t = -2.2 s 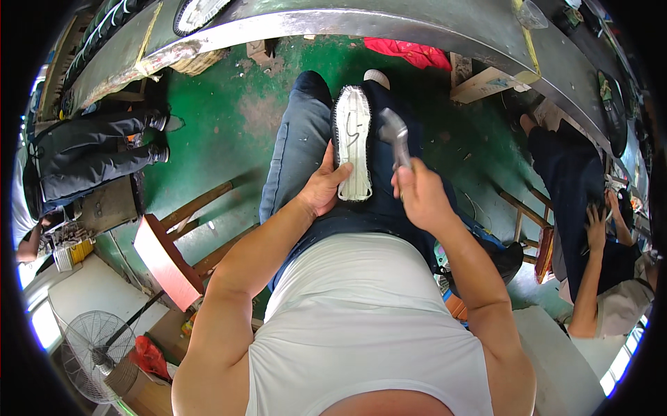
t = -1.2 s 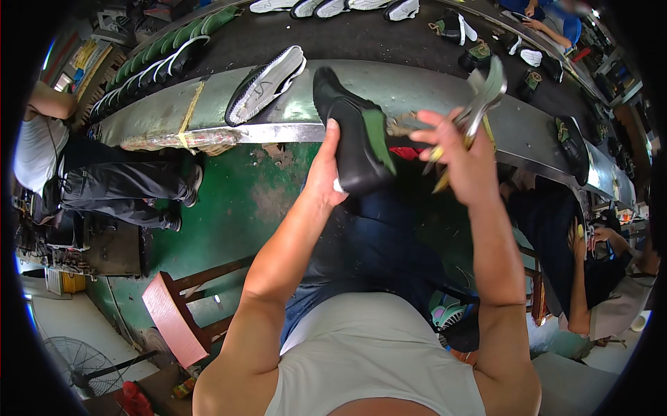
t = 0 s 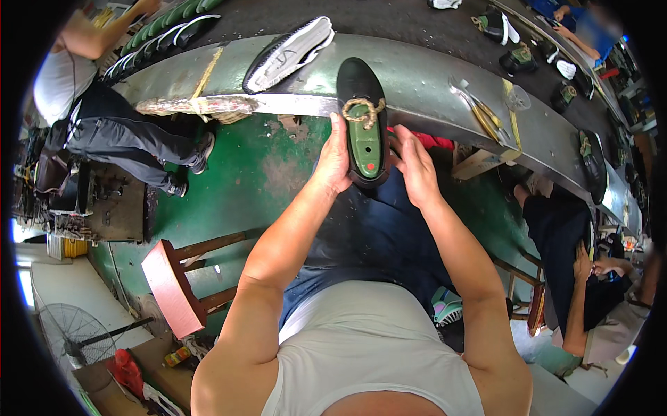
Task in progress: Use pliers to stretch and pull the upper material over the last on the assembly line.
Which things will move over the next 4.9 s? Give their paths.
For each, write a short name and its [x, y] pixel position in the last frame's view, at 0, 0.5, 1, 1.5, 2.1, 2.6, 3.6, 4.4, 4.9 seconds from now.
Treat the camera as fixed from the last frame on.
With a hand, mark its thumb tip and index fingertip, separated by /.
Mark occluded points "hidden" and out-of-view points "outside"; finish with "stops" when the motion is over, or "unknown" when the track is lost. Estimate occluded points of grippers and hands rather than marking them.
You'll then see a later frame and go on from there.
lasting pliers with brass-colored handles: [476, 107] [476, 107] [476, 107] [476, 107] [476, 107] [478, 137] [393, 198] [395, 208] [451, 189]
black shoe on green last, marked S: [364, 123] [373, 122] [404, 121] [492, 39] [492, 48] stops
second black shoe on green last, marked S: [288, 55] [288, 55] [288, 55] [301, 58] [293, 71] [390, 214] [365, 209] [370, 211] [394, 221]
left hand: [332, 114]/[372, 116] [349, 117]/[333, 89] [402, 91]/[411, 107] [273, 77]/[255, 72] [275, 105]/[264, 94] [385, 238]/[374, 199] [368, 178]/[367, 158] [374, 177]/[377, 162] [387, 256]/[402, 204]
right hand: [407, 139]/[399, 125] [399, 115]/[380, 109] [410, 99]/[385, 102] [476, 34]/[483, 45] [463, 63]/[486, 54] [478, 166]/[491, 145] [397, 218]/[391, 219] [403, 235]/[404, 223] [421, 220]/[423, 195]

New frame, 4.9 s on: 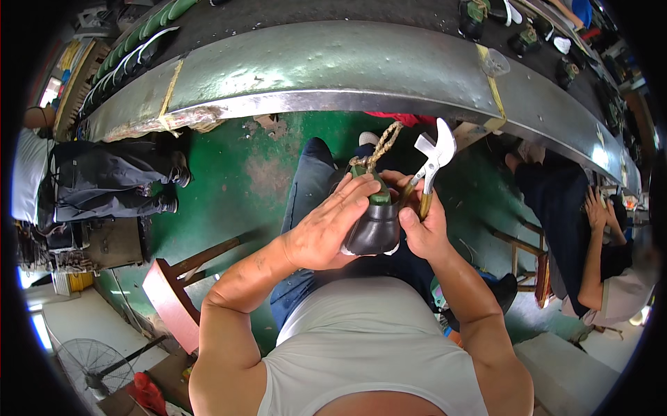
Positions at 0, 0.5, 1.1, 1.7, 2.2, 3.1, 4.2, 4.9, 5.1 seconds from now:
lasting pliers with brass-colored handles: [429, 172] [415, 244] [409, 185] [394, 185] [395, 223] [396, 208] [417, 214] [391, 216] [385, 228]
second black shoe on green last, marked S: [371, 213] [370, 217] [367, 211] [362, 203] [365, 208] [369, 209] [356, 178] [371, 213] [368, 211]
left hand: [369, 250]/[372, 196] [362, 253]/[371, 232] [370, 239]/[371, 215] [348, 184]/[345, 187] [360, 228]/[345, 196] [361, 212]/[365, 185] [368, 142]/[357, 130] [358, 217]/[357, 213] [358, 211]/[351, 194]
right hand: [401, 208]/[401, 180] [383, 229]/[392, 221] [384, 202]/[386, 188] [370, 209]/[381, 197] [407, 237]/[404, 216] [403, 230]/[406, 228] [414, 231]/[413, 228] [409, 236]/[418, 233] [390, 243]/[394, 237]

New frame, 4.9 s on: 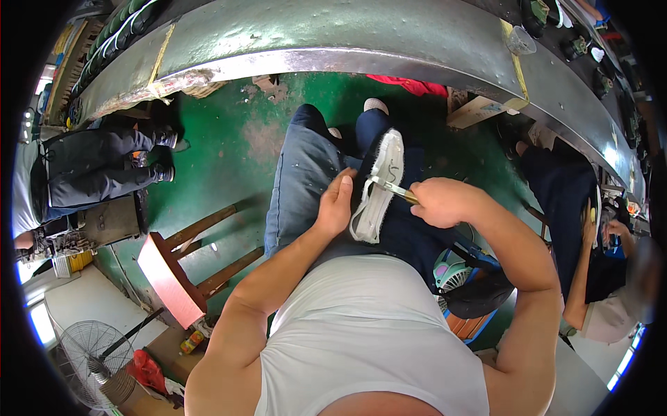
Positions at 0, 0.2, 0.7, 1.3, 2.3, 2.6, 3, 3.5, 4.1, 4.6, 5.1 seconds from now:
lasting pliers with brass-colored handles: [398, 190] [391, 204] [399, 180] [414, 171] [481, 82] outside outside outside hidden [403, 189] [422, 196]
second black shoe on green last, marked S: [376, 185] [373, 183] [375, 184] [377, 185] [332, 123] outside outside stops
black shoe on green last, marked 2: hidden hidden hidden hidden hidden outside outside outside outside [368, 179] [370, 164]
second black shoe on green last, marked 2: hidden hidden hidden hidden outside outside outside outside outside [249, 37] [249, 37]
left hand: [362, 188]/[361, 184] [362, 182]/[355, 163] [373, 185]/[356, 155] [373, 187]/[380, 160] [281, 173]/[289, 125] outside outside outside [254, 23]/[250, 17] [356, 211]/[344, 161] [389, 136]/[380, 108]
right hand: [416, 214]/[426, 211] [395, 219]/[399, 213] [402, 201]/[407, 200] [410, 187]/[409, 197] [476, 104]/[468, 93] outside outside outside outside [410, 216]/[399, 210] [420, 223]/[414, 209]

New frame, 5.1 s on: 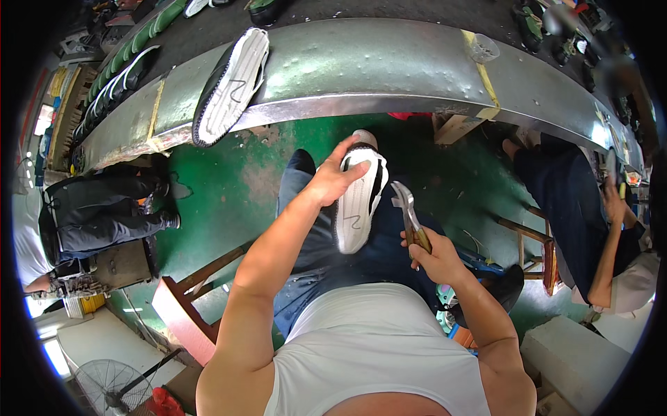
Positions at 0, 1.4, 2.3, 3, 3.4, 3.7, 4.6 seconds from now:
lasting pliers with brass-colored handles: [413, 220] [362, 183] hidden [384, 262] stops
black shoe on green last, marked 2: [357, 198] [338, 207] [359, 248] [366, 219] [348, 211] [344, 207] [337, 170]
left hand: [372, 169]/[362, 142] [329, 167]/[330, 151] [359, 266]/[335, 209] [367, 249]/[339, 186] [360, 232]/[332, 185] [359, 228]/[326, 185] [343, 181]/[314, 152]
right hand: [412, 246]/[405, 234] [365, 203]/[360, 197] [371, 230]/[356, 238] [376, 211]/[364, 218] [357, 194]/[340, 183] [343, 186]/[333, 181] [400, 273]/[397, 240]

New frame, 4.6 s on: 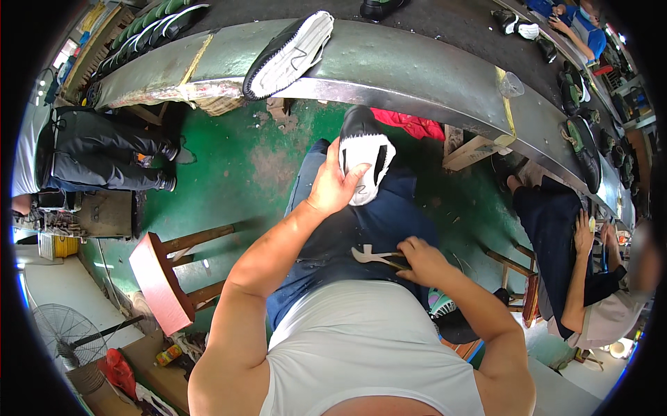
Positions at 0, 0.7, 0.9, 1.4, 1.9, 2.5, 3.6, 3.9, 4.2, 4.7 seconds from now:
lasting pliers with brass-colored handles: [384, 258] [387, 223] [385, 226] [375, 225] [399, 209] [380, 219] [401, 213] [398, 215] [401, 209] [408, 200]
black shoe on green last, marked 2: [364, 156] [365, 215] [373, 213] [369, 207] [374, 209] [371, 209] [375, 205] [371, 207] [378, 207] [377, 203]
left hand: [366, 168]/[343, 137] [352, 214]/[364, 205] [355, 238]/[362, 200] [343, 192]/[354, 198] [366, 210]/[371, 184] [358, 231]/[345, 198] [362, 198]/[364, 181] [359, 195]/[355, 197] [370, 204]/[362, 209] [365, 183]/[362, 187]
right hand: [398, 270]/[400, 237] [393, 241]/[399, 234] [398, 241]/[398, 226] [385, 242]/[388, 231] [405, 231]/[411, 231] [384, 228]/[394, 225] [404, 236]/[407, 229] [405, 237]/[407, 230] [411, 229]/[408, 229] [413, 215]/[417, 219]

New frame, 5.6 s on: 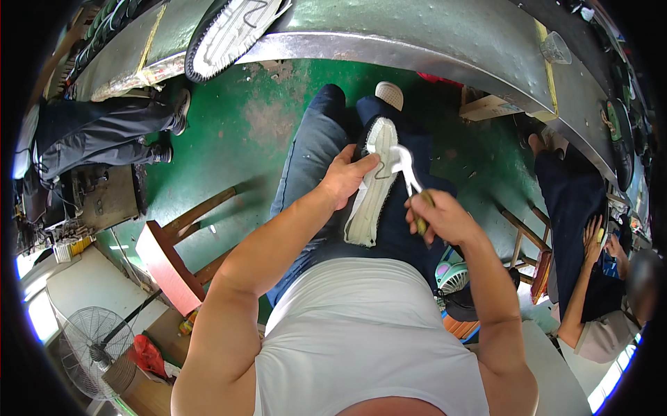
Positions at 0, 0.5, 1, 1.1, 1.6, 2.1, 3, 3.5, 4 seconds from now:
lasting pliers with brass-colored handles: [413, 185] [408, 166] [389, 211] [390, 214] [399, 244] [405, 193] [418, 187] [423, 187] [401, 146]
black shoe on green last, marked 2: [371, 181] [372, 186] [370, 183] [372, 182] [381, 181] [385, 177] outside outside outside
second black shoe on green last, marked 2: [235, 34] [235, 34] [235, 34] [235, 34] [235, 34] [235, 34] [235, 34] [245, 14] [366, 184]
left hand: [379, 156]/[373, 150] [385, 164]/[362, 149] [382, 164]/[365, 154] [380, 165]/[365, 153] [385, 192]/[356, 153] [378, 213]/[350, 164] outside outside [361, 178]/[362, 119]
right hand: [412, 194]/[409, 209] [411, 184]/[424, 190] [404, 228]/[404, 213] [403, 230]/[406, 219] [414, 254]/[422, 246] [405, 218]/[412, 215] [424, 198]/[411, 208] [422, 199]/[414, 207] [376, 188]/[394, 157]

